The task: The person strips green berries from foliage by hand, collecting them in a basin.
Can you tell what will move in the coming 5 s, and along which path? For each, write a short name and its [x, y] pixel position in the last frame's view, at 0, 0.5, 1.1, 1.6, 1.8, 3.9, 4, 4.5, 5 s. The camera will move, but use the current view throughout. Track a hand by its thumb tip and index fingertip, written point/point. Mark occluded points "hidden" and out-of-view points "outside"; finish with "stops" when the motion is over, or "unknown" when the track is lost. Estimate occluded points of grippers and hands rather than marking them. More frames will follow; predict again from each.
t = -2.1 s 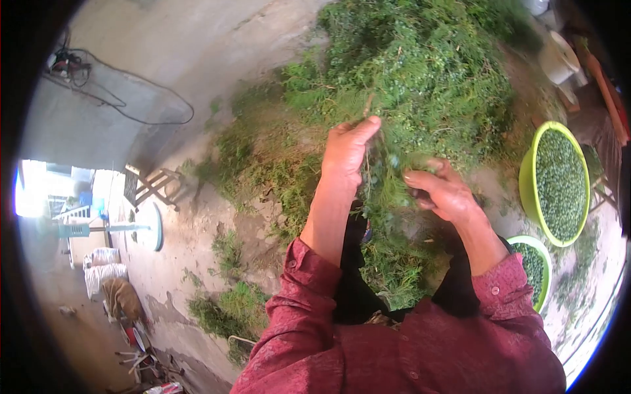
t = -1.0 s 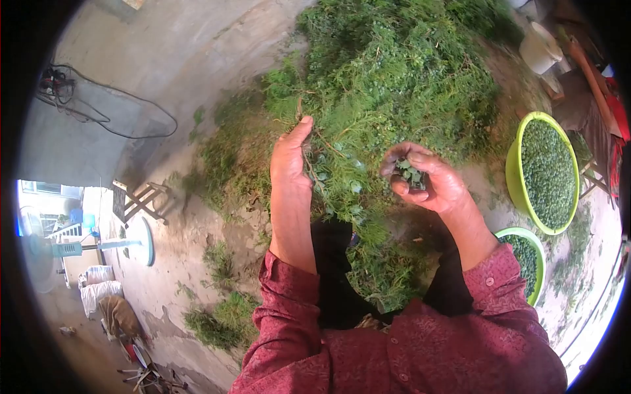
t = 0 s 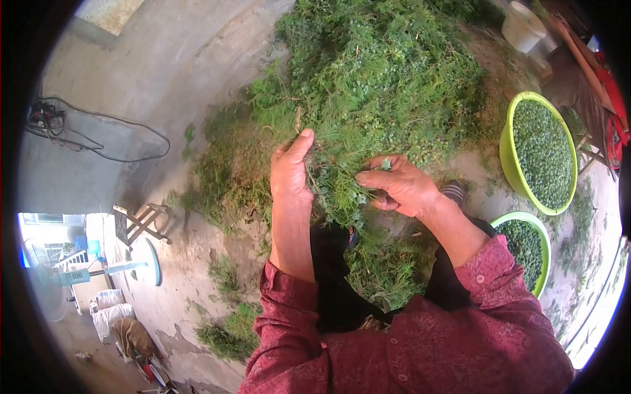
green cypress sprig with berries: [333, 177] [333, 175] [318, 173] [343, 185] [351, 187] [405, 195] [410, 193] [411, 199] [405, 200]
handful of green berries: [385, 187] [390, 178] [383, 188] [379, 188] [383, 193] [533, 305] [528, 318] hidden hidden
left hand: [307, 131]/[311, 130] [303, 125]/[308, 124] [283, 127]/[285, 127] [322, 134]/[326, 134] [340, 139]/[341, 138] [391, 140]/[389, 134] [394, 141]/[392, 136] [400, 153]/[398, 141] [396, 152]/[398, 148]
right hand: [360, 179]/[363, 174] [373, 163]/[367, 164] [367, 181]/[365, 173] [361, 162]/[361, 158] [358, 165]/[355, 161] [535, 298]/[540, 289] [527, 314]/[537, 303] [550, 290]/[546, 284] [412, 236]/[424, 219]

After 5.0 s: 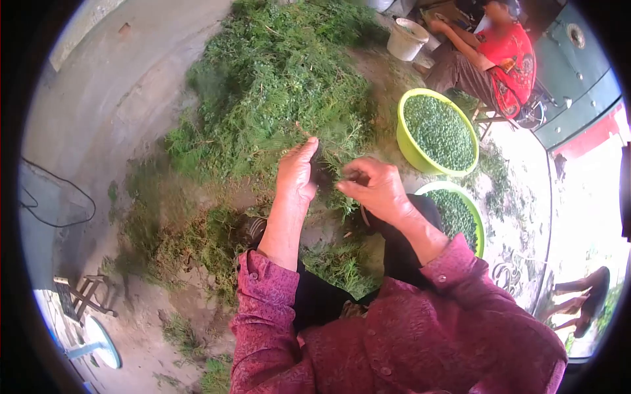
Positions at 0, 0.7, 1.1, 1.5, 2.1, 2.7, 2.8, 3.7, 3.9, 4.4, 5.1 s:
green cypress sprig with berries: [330, 169] [338, 177] [337, 176] [333, 174] [339, 176] [322, 176] [325, 177] [324, 182] [325, 184] [329, 186] [333, 189]
left hand: [314, 138]/[314, 139] [337, 148]/[332, 152] [328, 143]/[321, 143] [315, 138]/[311, 140] [323, 140]/[319, 143] [299, 135]/[300, 135] [305, 135]/[304, 134] [311, 137]/[310, 138] [311, 138]/[310, 138] [319, 142]/[319, 144] [319, 143]/[318, 143]
right hand: [345, 187]/[349, 175] [345, 172]/[337, 169] [356, 181]/[346, 182] [377, 191]/[375, 190] [368, 169]/[366, 169] [381, 186]/[377, 184] [368, 178]/[367, 182] [336, 192]/[339, 200] [338, 196]/[341, 203] [371, 189]/[367, 184] [364, 197]/[359, 191]

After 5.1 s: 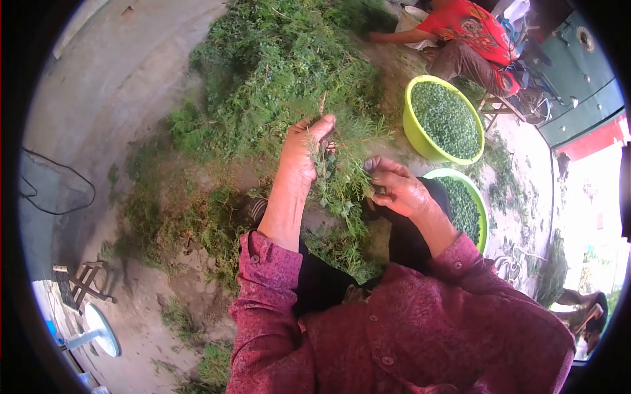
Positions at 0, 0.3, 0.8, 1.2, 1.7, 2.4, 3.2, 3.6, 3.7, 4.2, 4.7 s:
green cypress sprig with berries: [343, 165] [343, 164] [333, 162] [336, 160] [338, 158] [339, 152] [344, 163] [352, 169] [349, 169] [357, 149] [357, 150]
left hand: [330, 117]/[329, 118] [330, 118]/[330, 120] [314, 115]/[313, 116] [321, 118]/[319, 119] [327, 120]/[324, 123] [331, 119]/[331, 125] [320, 117]/[323, 116] [328, 118]/[341, 124] [324, 118]/[342, 127] [341, 117]/[339, 116] [358, 126]/[341, 130]
right hand: [375, 175]/[369, 169] [358, 176]/[353, 162] [373, 180]/[372, 178] [346, 172]/[348, 170] [344, 172]/[347, 162] [346, 155]/[349, 160] [468, 206]/[470, 202] [411, 176]/[407, 156] [377, 180]/[372, 155] [377, 170]/[376, 164] [366, 172]/[372, 151]

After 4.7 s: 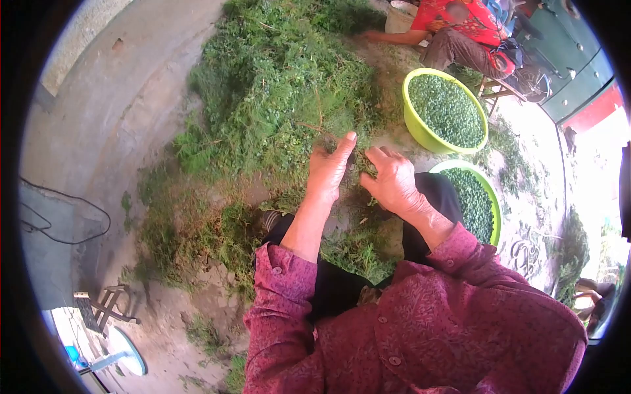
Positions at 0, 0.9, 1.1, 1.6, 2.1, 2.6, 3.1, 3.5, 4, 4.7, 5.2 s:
green cypress sprig with berries: [355, 156] [352, 155] [354, 157] [349, 158] [363, 163] [363, 165] [359, 157] [351, 163] [347, 161] [354, 167] [404, 187]
left hand: [352, 133]/[338, 138] [350, 145]/[348, 147] [351, 148]/[346, 151] [344, 143]/[336, 143] [367, 153]/[348, 146] [365, 153]/[344, 149] [357, 151]/[351, 144] [347, 147]/[343, 142] [340, 148]/[334, 143] [343, 159]/[337, 153] [408, 197]/[371, 177]
right hand: [367, 176]/[370, 154] [360, 149]/[364, 145] [365, 152]/[368, 155] [373, 168]/[367, 162] [380, 163]/[374, 132] [373, 165]/[367, 123] [368, 160]/[361, 117] [362, 165]/[353, 126] [353, 160]/[354, 153] [395, 182]/[392, 181] [419, 199]/[425, 187]

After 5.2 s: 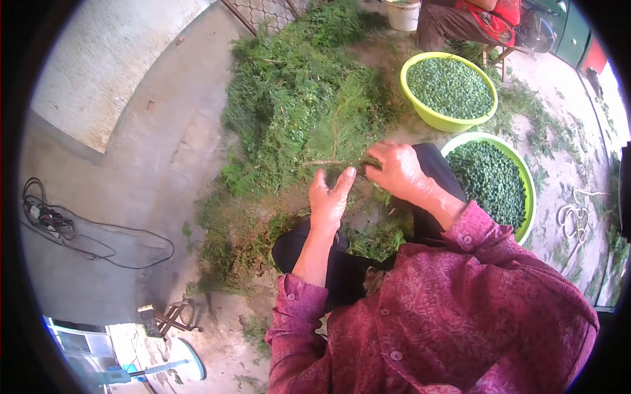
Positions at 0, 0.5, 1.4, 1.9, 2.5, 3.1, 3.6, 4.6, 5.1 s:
green cypress sprig with berries: [355, 163] [335, 182] [346, 206] [342, 209] [347, 210] [337, 223] [341, 220] stops
left hand: [352, 168]/[335, 162] [325, 175]/[324, 170] [331, 185]/[332, 181] [330, 186]/[330, 185] [338, 187]/[342, 203] [319, 195]/[321, 202] [327, 196]/[330, 200] [335, 200]/[338, 209] [330, 198]/[334, 205]
right hand: [371, 169]/[375, 158] [369, 215]/[369, 198] [362, 200]/[371, 202] [360, 206]/[363, 208] [360, 191]/[368, 175] [399, 166]/[393, 169] [354, 202]/[361, 200] [358, 204]/[363, 184] [360, 206]/[366, 187]

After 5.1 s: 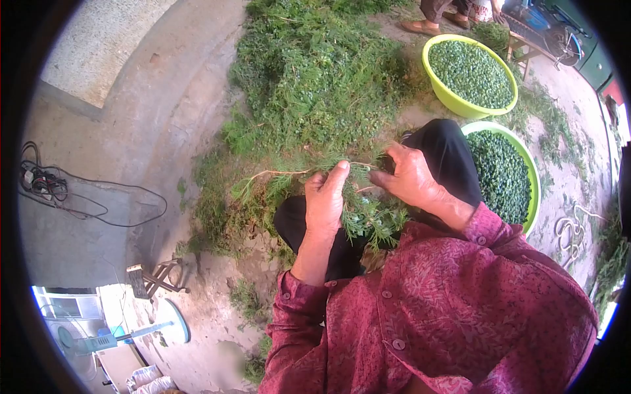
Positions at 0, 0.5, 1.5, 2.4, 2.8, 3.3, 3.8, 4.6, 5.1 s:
green cypress sprig with berries: [355, 193] [353, 195] [347, 197] [357, 199] [328, 201] [341, 199] [339, 199] [344, 186] [357, 175]
left hand: [345, 163]/[348, 170] [340, 166]/[343, 168] [329, 166]/[332, 174] [347, 172]/[349, 184] [303, 164]/[308, 172] [318, 165]/[320, 171] [312, 161]/[315, 164] [317, 150]/[320, 153] [322, 139]/[331, 145]
right hand: [376, 175]/[385, 156] [382, 174]/[388, 177] [372, 176]/[372, 181] [375, 171]/[380, 183] [413, 175]/[407, 182] [391, 178]/[393, 186] [417, 164]/[409, 159] [477, 162]/[473, 166] [469, 180]/[464, 176]

